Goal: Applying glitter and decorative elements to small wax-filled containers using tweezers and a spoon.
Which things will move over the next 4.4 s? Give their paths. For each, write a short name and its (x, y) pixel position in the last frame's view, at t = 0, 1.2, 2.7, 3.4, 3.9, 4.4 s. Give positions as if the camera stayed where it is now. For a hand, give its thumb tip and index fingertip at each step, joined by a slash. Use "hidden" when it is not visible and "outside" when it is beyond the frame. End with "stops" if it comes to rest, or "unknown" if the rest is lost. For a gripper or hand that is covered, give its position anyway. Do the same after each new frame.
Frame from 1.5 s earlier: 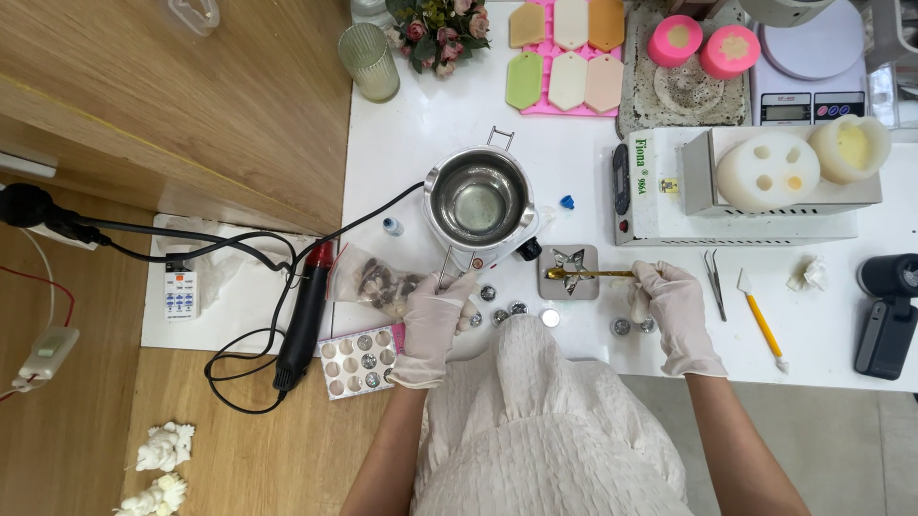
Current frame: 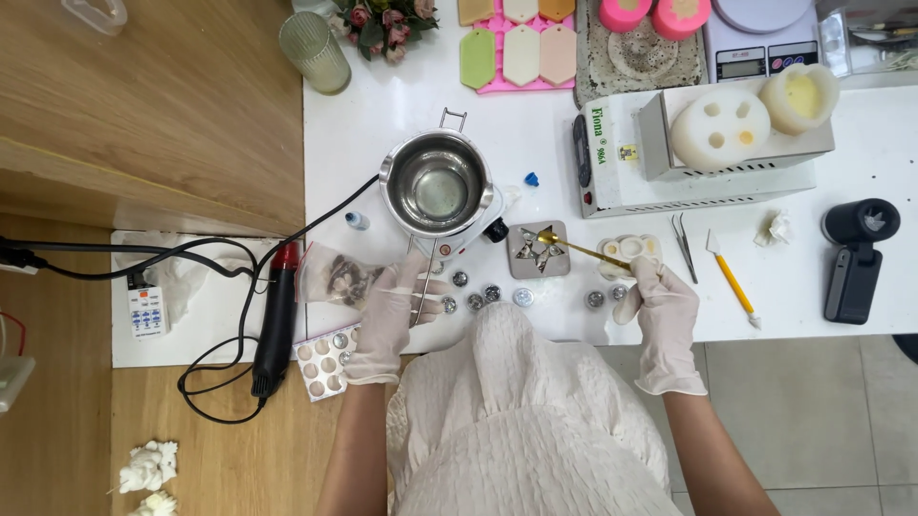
gold long-handled spoon: (591, 254) (596, 259) (650, 204) (641, 191) stops
left hand: (414, 255)/(430, 268) (410, 265)/(427, 268) (408, 390)/(400, 391) (465, 320)/(435, 292) (475, 323)/(449, 292) (481, 318)/(471, 304)
right hand: (641, 258)/(625, 274) (632, 293)/(615, 310) (683, 229)/(669, 250) (695, 279)/(688, 281) (593, 325)/(594, 317) (472, 322)/(483, 312)

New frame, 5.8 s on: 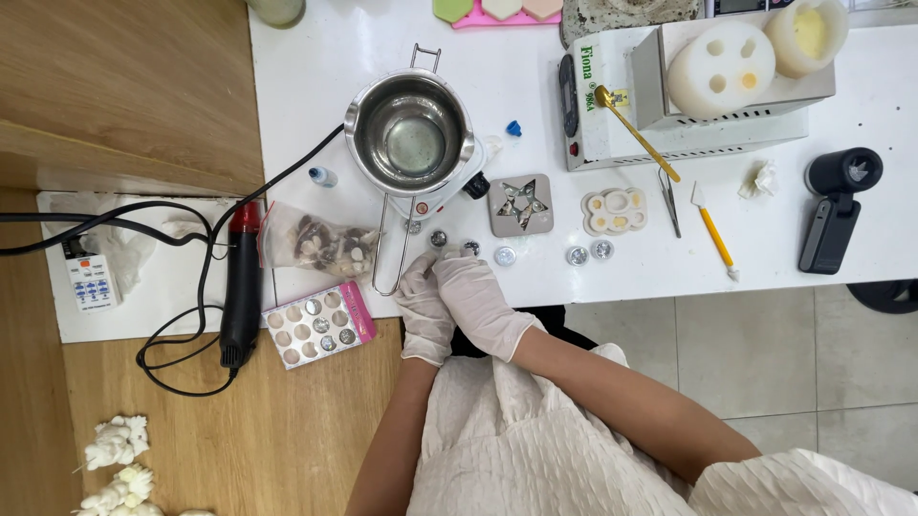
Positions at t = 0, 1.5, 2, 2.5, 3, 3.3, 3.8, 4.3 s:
curved metal tweezers: (670, 204) (745, 221) (530, 263) (525, 327) (515, 281) (497, 273) (499, 277) (506, 268)
left hand: (446, 271)/(430, 258) (466, 279)/(446, 268) (468, 283)/(442, 262) (503, 316)/(506, 315) (473, 313)/(473, 304) (442, 323)/(445, 323) stops
right hand: (453, 280)/(448, 272) (736, 249)/(731, 256) (559, 266)/(562, 260) (557, 334)/(562, 327) (515, 285)/(521, 271) (489, 277)/(492, 262) (487, 279)/(489, 265) (500, 270)/(505, 260)

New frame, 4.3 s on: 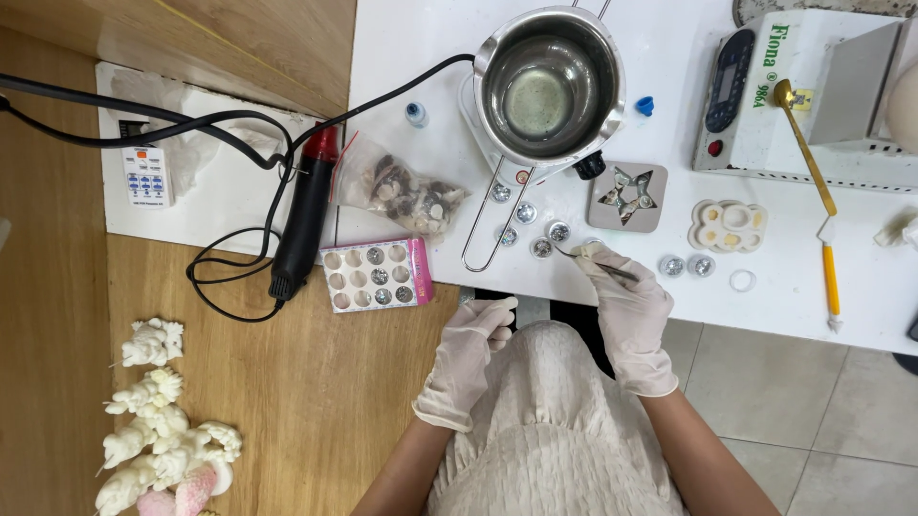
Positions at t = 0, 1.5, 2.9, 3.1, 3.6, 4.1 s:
curved metal tweezers: (598, 265) (587, 265) (659, 222) (658, 223) (659, 227) (714, 224)
right hand: (587, 264)/(594, 253) (573, 266)/(582, 255) (645, 219)/(658, 211) (643, 220)/(654, 211) (640, 223)/(656, 208) (713, 211)/(716, 203)

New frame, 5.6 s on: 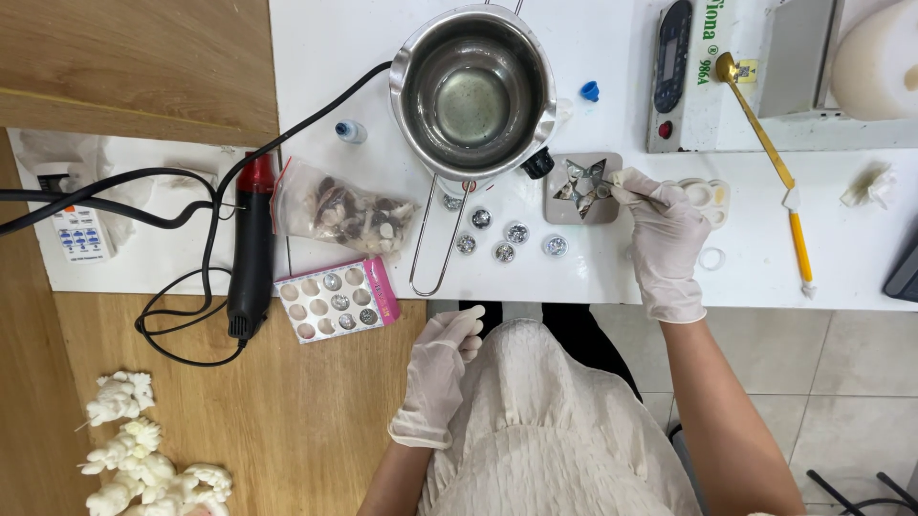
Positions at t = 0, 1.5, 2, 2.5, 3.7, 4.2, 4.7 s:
curved metal tweezers: (640, 196) (631, 203) (636, 200) (639, 204) (614, 208) (631, 212) (615, 212)
right hand: (618, 190)/(627, 185) (614, 201)/(622, 183) (619, 201)/(631, 186) (621, 204)/(631, 188) (596, 207)/(601, 189) (614, 215)/(621, 196) (600, 211)/(605, 194)

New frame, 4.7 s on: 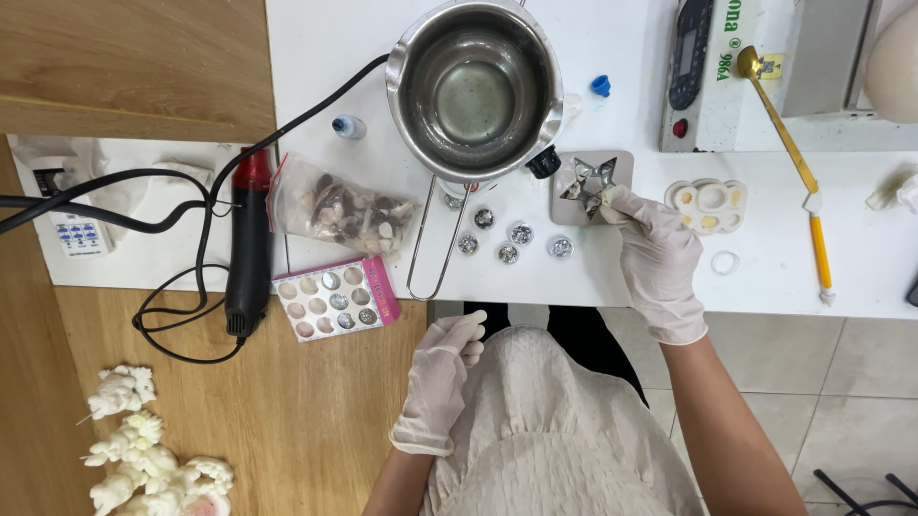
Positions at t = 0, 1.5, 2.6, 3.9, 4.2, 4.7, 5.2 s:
curved metal tweezers: (621, 214) (620, 218) (616, 228) (618, 227) (612, 226) (589, 219) (594, 221)
left hand: (472, 322)/(476, 318) (472, 323)/(475, 322) (474, 310)/(459, 283) (476, 314)/(471, 290) (477, 315)/(471, 293) (472, 314)/(466, 295) (460, 297)/(452, 284)
right hand: (606, 212)/(611, 195) (606, 216)/(614, 199) (610, 227)/(616, 221) (608, 219)/(615, 211) (605, 224)/(609, 211) (597, 237)/(579, 220) (591, 240)/(578, 227)

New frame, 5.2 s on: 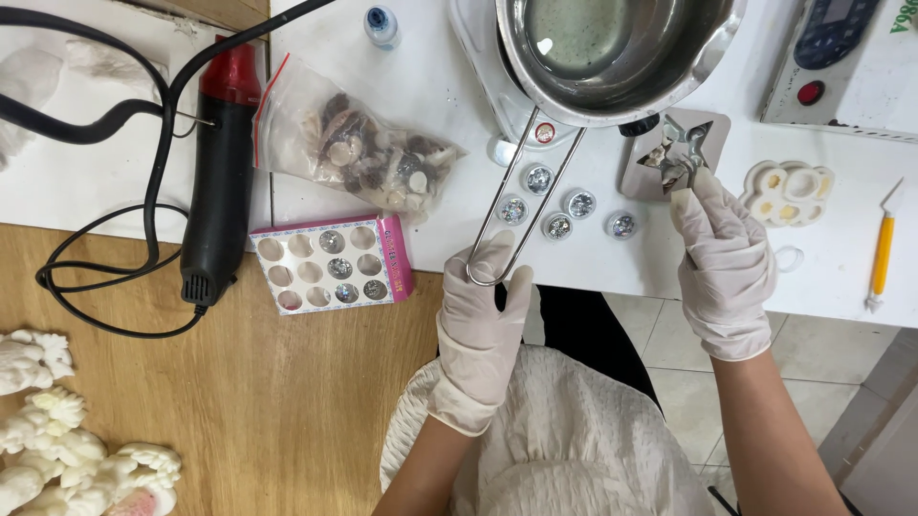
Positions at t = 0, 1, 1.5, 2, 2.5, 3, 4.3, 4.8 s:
curved metal tweezers: (694, 186) (602, 260) (603, 258) (674, 240) (778, 184) (775, 156) (759, 163) (788, 166)
left hand: (510, 269)/(500, 251) (559, 254)/(544, 218) (563, 253)/(549, 221) (555, 264)/(542, 224) (593, 264)/(587, 226) (677, 217)/(694, 163) (664, 211)/(674, 169) (622, 241)/(605, 185)
right hand: (680, 210)/(675, 192) (587, 259)/(594, 240) (588, 260)/(596, 240) (656, 231)/(653, 226) (769, 161)/(759, 160) (768, 136)/(756, 136) (744, 158)/(753, 148) (777, 165)/(788, 153)

